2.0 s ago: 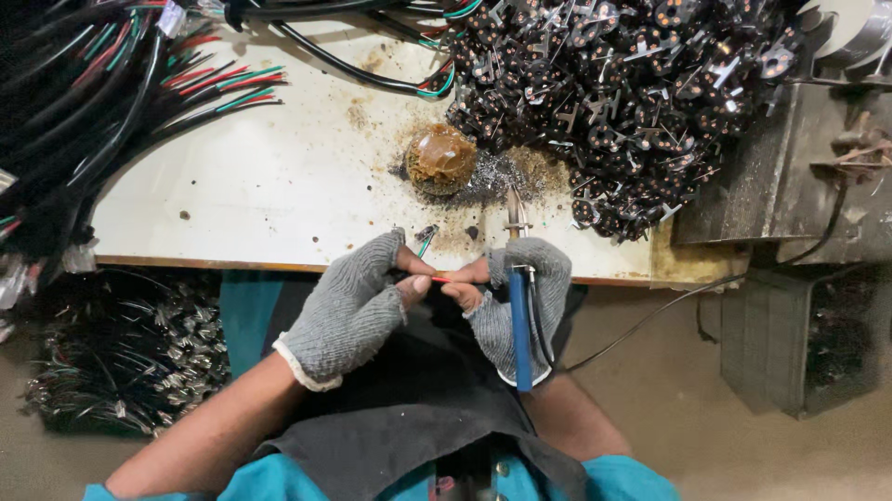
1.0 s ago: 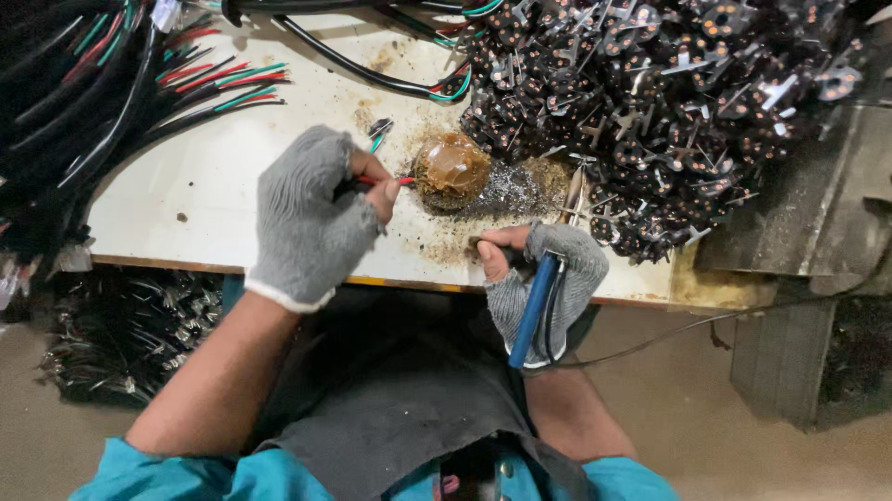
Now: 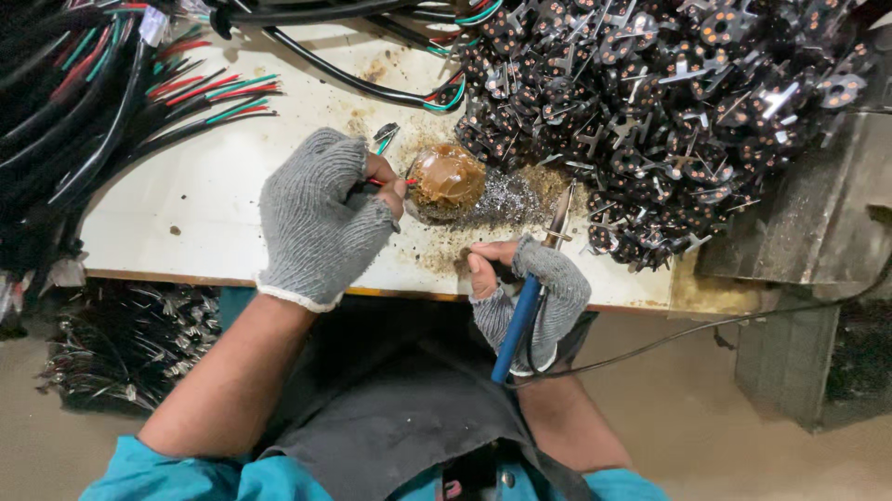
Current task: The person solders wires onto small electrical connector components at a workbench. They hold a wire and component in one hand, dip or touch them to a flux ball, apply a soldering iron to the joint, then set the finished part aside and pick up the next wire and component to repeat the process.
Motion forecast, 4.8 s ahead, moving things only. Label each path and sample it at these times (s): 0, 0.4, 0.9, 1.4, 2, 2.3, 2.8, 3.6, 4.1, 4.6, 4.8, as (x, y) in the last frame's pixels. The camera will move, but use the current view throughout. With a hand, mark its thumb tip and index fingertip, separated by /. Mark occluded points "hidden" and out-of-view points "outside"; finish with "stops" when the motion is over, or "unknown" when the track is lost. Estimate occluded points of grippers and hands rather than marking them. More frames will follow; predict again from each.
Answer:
blue-handled soldering iron: (531, 288) (526, 298) (513, 292) (500, 300) (492, 299) (492, 298) (502, 308) (500, 361) stops
black cable with round connector: (376, 178) (379, 246) (423, 295) (411, 271) (416, 270) (416, 270) (418, 264) (429, 274) stops
left hand: (394, 192)/(382, 185) (398, 258)/(382, 255) (425, 333)/(417, 317) (416, 284)/(405, 268) (420, 281)/(412, 266) (421, 282)/(414, 263) (425, 274)/(412, 260) (431, 285)/(423, 270) (436, 289)/(428, 268) (433, 285)/(422, 272) (433, 287)/(422, 273)
right hand: (474, 261)/(516, 256) (456, 279)/(480, 252) (459, 281)/(467, 266) (435, 287)/(460, 257) (437, 288)/(452, 259) (438, 287)/(450, 259) (449, 310)/(462, 264) (470, 342)/(473, 320) stops

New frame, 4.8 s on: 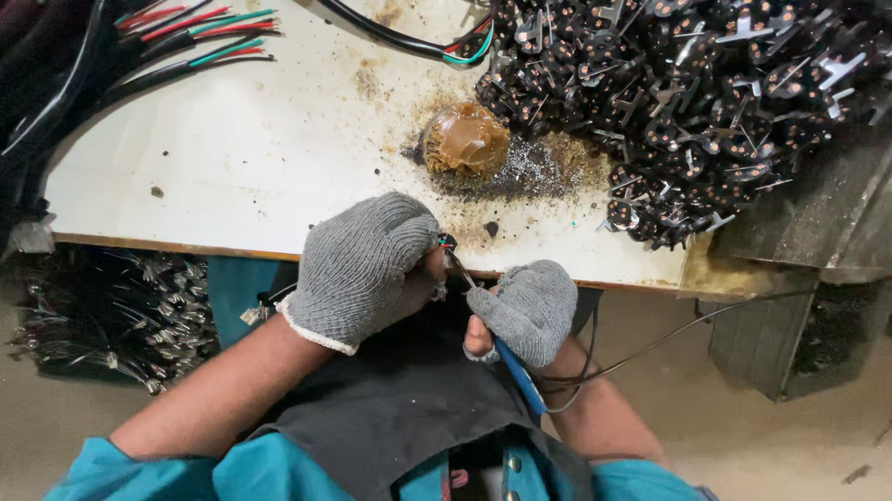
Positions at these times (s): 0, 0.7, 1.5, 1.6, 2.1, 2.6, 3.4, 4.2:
blue-handled soldering iron: (495, 335) (510, 335) (518, 335) (519, 318) (531, 274) (539, 260) (499, 249) (542, 263)
black cable with round connector: (433, 246) (432, 243) (427, 240) (427, 240) (427, 235) (431, 234) (439, 223) (430, 219)
left hand: (435, 260)/(425, 245) (437, 252)/(425, 238) (433, 244)/(424, 233) (433, 244)/(424, 233) (438, 244)/(424, 229) (436, 237)/(426, 226) (445, 234)/(432, 219) (432, 224)/(424, 210)
right hand: (472, 314)/(471, 298) (488, 313)/(484, 298) (491, 311)/(488, 291) (485, 297)/(491, 278) (493, 246)/(504, 238) (476, 238)/(512, 224) (467, 213)/(465, 202) (482, 226)/(485, 218)

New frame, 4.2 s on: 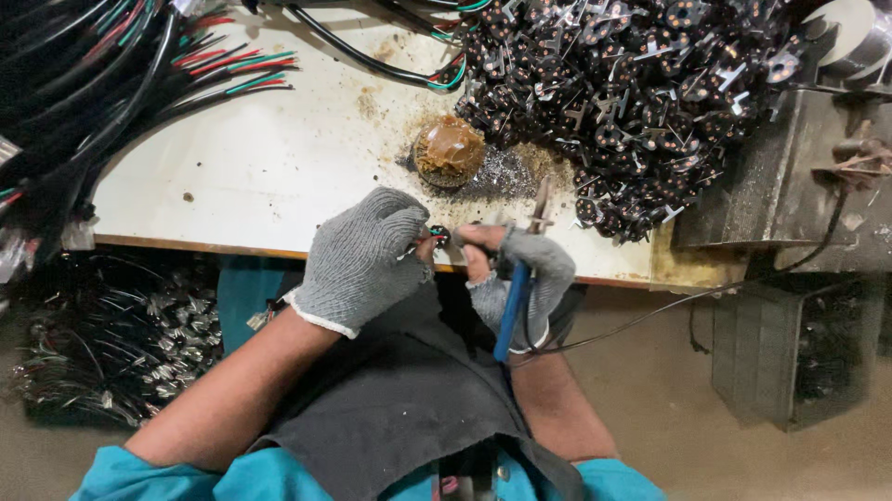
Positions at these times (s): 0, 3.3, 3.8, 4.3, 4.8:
blue-handled soldering iron: (523, 273) (547, 234) (578, 214) (588, 225) (538, 232)
bundle of black cables: hidden outside (19, 362) (114, 333) outside
left hand: (423, 245)/(416, 232) outside (38, 344)/outside (143, 286)/(85, 306) outside
right hand: (467, 243)/(469, 235) (489, 219)/(532, 207) (508, 197)/(533, 179) (526, 209)/(540, 197) (479, 221)/(504, 207)

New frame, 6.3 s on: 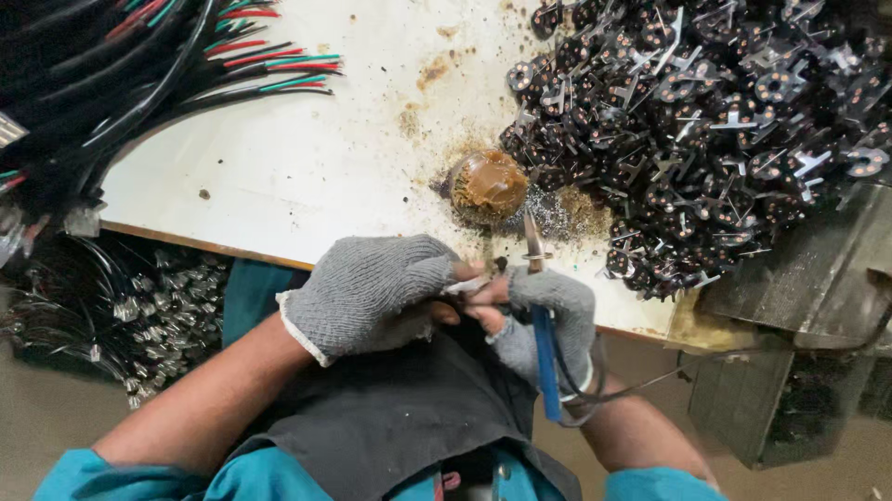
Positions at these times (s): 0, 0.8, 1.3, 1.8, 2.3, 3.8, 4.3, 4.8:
blue-handled soldering iron: (541, 317) (526, 337) (536, 287) (510, 295) (573, 354) (537, 317) (565, 329) (524, 313)
small round black connector: hidden (444, 277) (458, 256) stops
black three-wire cable: hidden hidden hidden (125, 98) (410, 334) (413, 295) (401, 292) (403, 191)
left hand: (438, 315)/(471, 268) (426, 307)/(440, 287) (427, 306)/(440, 257) (164, 148)/(138, 131) (376, 360)/(382, 341) (429, 314)/(424, 303) (425, 290)/(421, 272) (436, 211)/(411, 200)
right hand: (477, 298)/(502, 288) (487, 309)/(496, 296) (470, 267)/(527, 264) (457, 268)/(489, 270) (484, 332)/(491, 315) (466, 311)/(493, 302) (496, 295)/(552, 289) (475, 281)/(491, 278)

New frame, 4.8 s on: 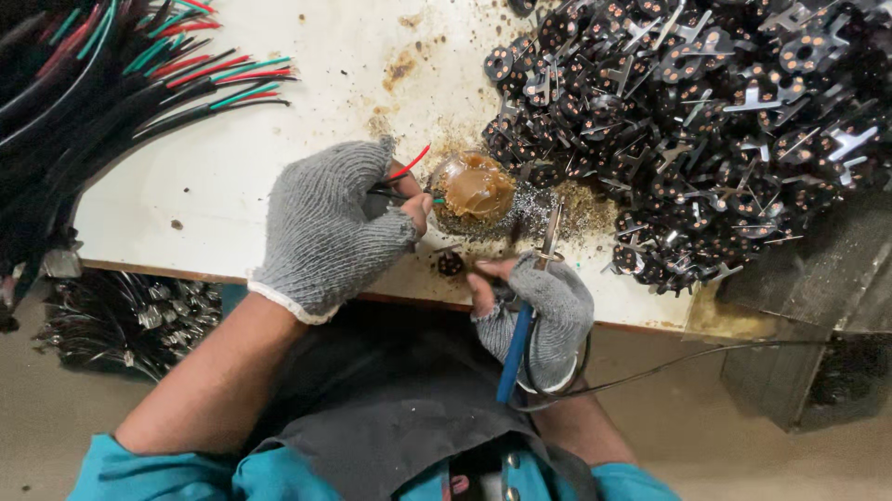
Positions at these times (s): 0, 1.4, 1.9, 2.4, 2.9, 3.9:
blue-handled soldering iron: (528, 306) (510, 350) (509, 354) (499, 353) (510, 352) (523, 340)
black three-wire cable: (389, 188) (427, 263) (432, 263) (434, 264) (434, 260) (433, 256)
left hand: (425, 206)/(399, 196) (429, 292)/(418, 265) (430, 289)/(419, 263) (438, 279)/(423, 265) (435, 274)/(422, 261) (438, 265)/(424, 255)
right hand: (475, 274)/(491, 271) (480, 332)/(489, 316) (483, 332)/(483, 310) (479, 337)/(474, 313) (486, 335)/(485, 309) (488, 317)/(506, 294)

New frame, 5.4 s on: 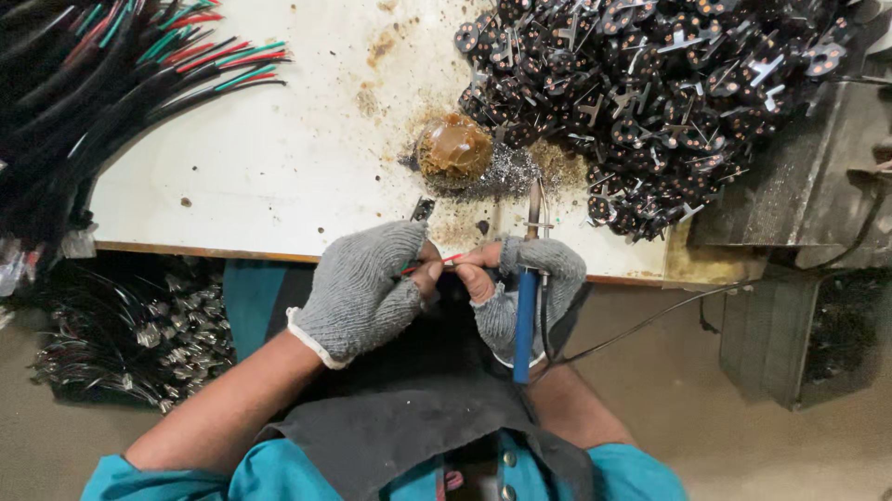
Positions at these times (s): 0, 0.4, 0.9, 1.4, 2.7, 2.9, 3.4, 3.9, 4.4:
blue-handled soldering iron: (528, 281) (531, 269) (533, 277) (532, 267) (530, 282) (488, 291) (486, 287) (482, 286) (502, 327)
small round black connector: (422, 210) (420, 211) (409, 205) (365, 94) (466, 253) (456, 252) (432, 249) stops
black three-wire cable: (417, 266) (413, 270) (416, 272) (367, 159) (419, 282) (421, 292) (415, 254) (415, 253) (423, 251)
left hand: (438, 269)/(429, 268) (433, 286)/(433, 270) (446, 276)/(430, 272) (404, 168)/(386, 162) (434, 320)/(424, 306) (415, 322)/(413, 300) (418, 270)/(411, 255) (421, 258)/(415, 248) (423, 257)/(417, 250)
right hand: (459, 264)/(480, 256) (461, 270)/(513, 237) (460, 273)/(499, 255) (473, 242)/(511, 235) (455, 263)/(474, 242) (452, 269)/(453, 263) (428, 263)/(452, 260) (430, 260)/(443, 246) (465, 317)/(474, 292)

